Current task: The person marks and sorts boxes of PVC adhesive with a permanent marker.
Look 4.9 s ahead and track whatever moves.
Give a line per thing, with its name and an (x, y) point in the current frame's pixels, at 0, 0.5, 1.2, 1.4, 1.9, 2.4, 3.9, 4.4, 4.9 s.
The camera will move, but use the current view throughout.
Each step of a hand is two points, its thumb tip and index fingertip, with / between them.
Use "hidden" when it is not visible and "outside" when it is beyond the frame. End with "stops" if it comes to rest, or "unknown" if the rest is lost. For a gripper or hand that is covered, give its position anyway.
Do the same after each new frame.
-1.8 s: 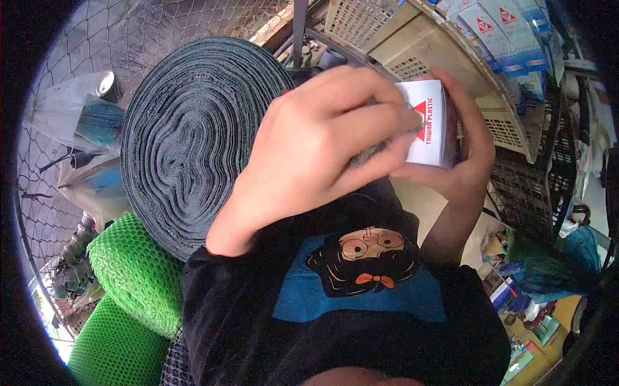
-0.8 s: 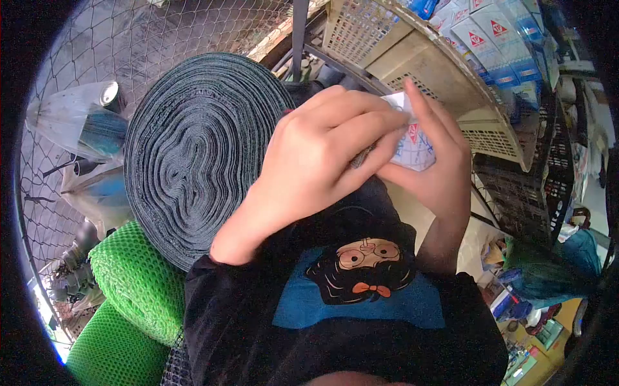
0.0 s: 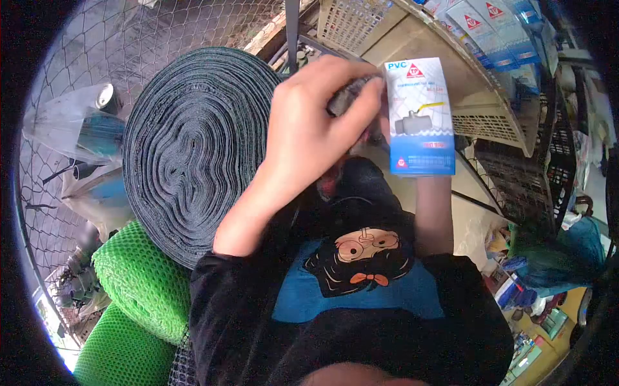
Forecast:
white and blue PVC box: (420, 118) (411, 118) (558, 149) (567, 93) hidden hidden hidden hidden hidden
white and blue PVC box: hidden hidden outside outside outside outside outside outside (517, 45)
gray knitted rag: (348, 101) (356, 123) (327, 98) (326, 96) (325, 97) (319, 96) (309, 101) (306, 86) (299, 58)
left hand: (373, 88)/(370, 74) (386, 103)/(391, 84) (379, 133)/(396, 117) (385, 135)/(398, 121) (383, 129)/(390, 117) (379, 123)/(383, 113) (372, 122)/(363, 107) (365, 118)/(342, 104) (294, 44)/(301, 29)
right hand: (441, 95)/(399, 80) (448, 89)/(401, 73) (580, 165)/(582, 164) (557, 84)/(582, 84) (507, 84)/(523, 59) (506, 78)/(526, 60) outside outside unknown

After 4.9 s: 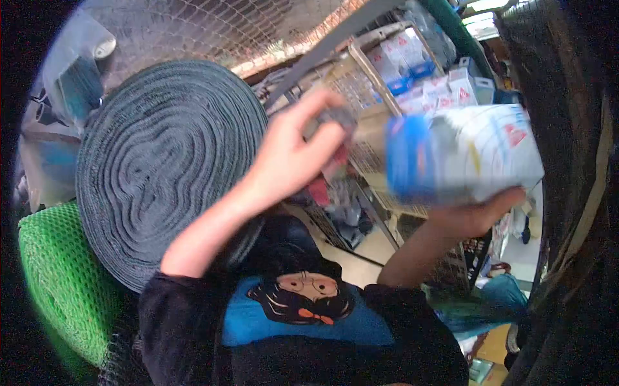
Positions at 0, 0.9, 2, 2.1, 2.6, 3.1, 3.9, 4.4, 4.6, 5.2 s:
white and blue PVC box: (462, 156) (434, 240) (432, 227) (430, 225) (391, 257) (399, 224) (417, 223) (391, 253) (397, 251) (377, 258)
gray knitted rag: (334, 130) (368, 260) (358, 292) (358, 297) (361, 229) (369, 276) (365, 263) (366, 245) (362, 266) (365, 238)
left hand: (338, 120)/(342, 109) (383, 268)/(390, 271) (378, 293)/(388, 287) (384, 297)/(390, 292) (384, 228)/(400, 214) (384, 288)/(396, 272) (378, 277)/(387, 263) (378, 244)/(390, 230) (372, 264)/(388, 254) (378, 234)/(390, 223)
right hand: (522, 194)/(499, 137) (480, 213)/(440, 178) (474, 199)/(431, 175) (472, 198)/(432, 175) (448, 217)/(404, 189) (447, 196)/(412, 172) (465, 228)/(433, 178) (358, 286)/(406, 218) (361, 285)/(412, 218) (350, 290)/(396, 223)

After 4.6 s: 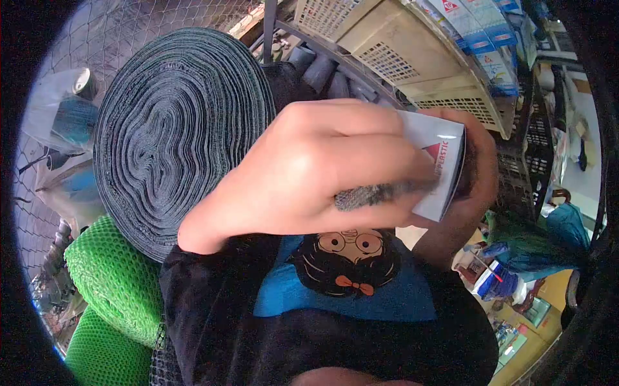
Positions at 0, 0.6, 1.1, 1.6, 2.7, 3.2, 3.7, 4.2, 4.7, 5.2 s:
white and blue PVC box: (433, 166) (408, 181) (421, 166) (428, 141) (423, 169) (412, 179) (407, 185) (402, 196) (409, 181) (414, 174)
gray knitted rag: (372, 195) (371, 148) (377, 153) (382, 160) (384, 156) (376, 131) (370, 120) (367, 120) (370, 109) (372, 108)
left hand: (392, 190)/(411, 171) (393, 141)/(405, 118) (398, 147)/(411, 122) (404, 174)/(416, 156) (399, 145)/(409, 124) (394, 144)/(397, 114) (393, 149)/(396, 117) (393, 158)/(399, 120) (393, 153)/(403, 118) (393, 129)/(401, 94)
right hand: (380, 224)/(447, 110) (372, 231)/(425, 123) (371, 210)/(432, 104) (390, 180)/(434, 100) (390, 203)/(443, 109) (371, 234)/(429, 115) (364, 239)/(422, 123) (361, 249)/(424, 131) (361, 239)/(433, 113) (363, 214)/(442, 111)

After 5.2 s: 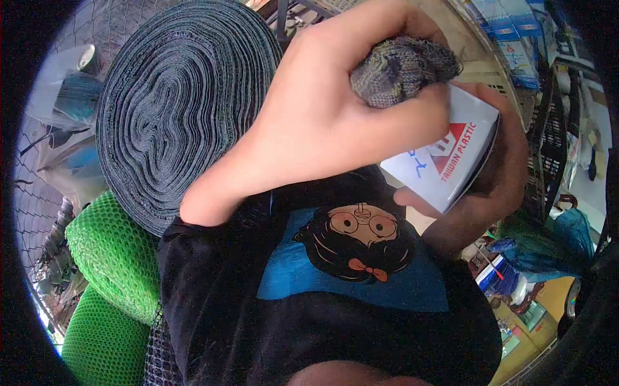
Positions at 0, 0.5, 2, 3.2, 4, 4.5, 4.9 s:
white and blue PVC box: (443, 150) (461, 122) (461, 108) (425, 147) (429, 138) (461, 100) (464, 95)
gray knitted rag: (401, 70) (415, 175) (421, 154) (389, 77) (385, 79) (408, 137) (395, 108)
left hand: (424, 96)/(434, 59) (415, 150)/(444, 131) (427, 144)/(445, 124) (432, 89)/(443, 59) (405, 68)/(417, 33) (414, 143)/(432, 121) (412, 138)/(421, 120)
right hand: (382, 192)/(475, 84) (410, 172)/(460, 69) (502, 81)/(451, 48) (463, 83)/(430, 50) (459, 79)/(454, 45) (493, 75)/(471, 57) (498, 83)/(470, 58)

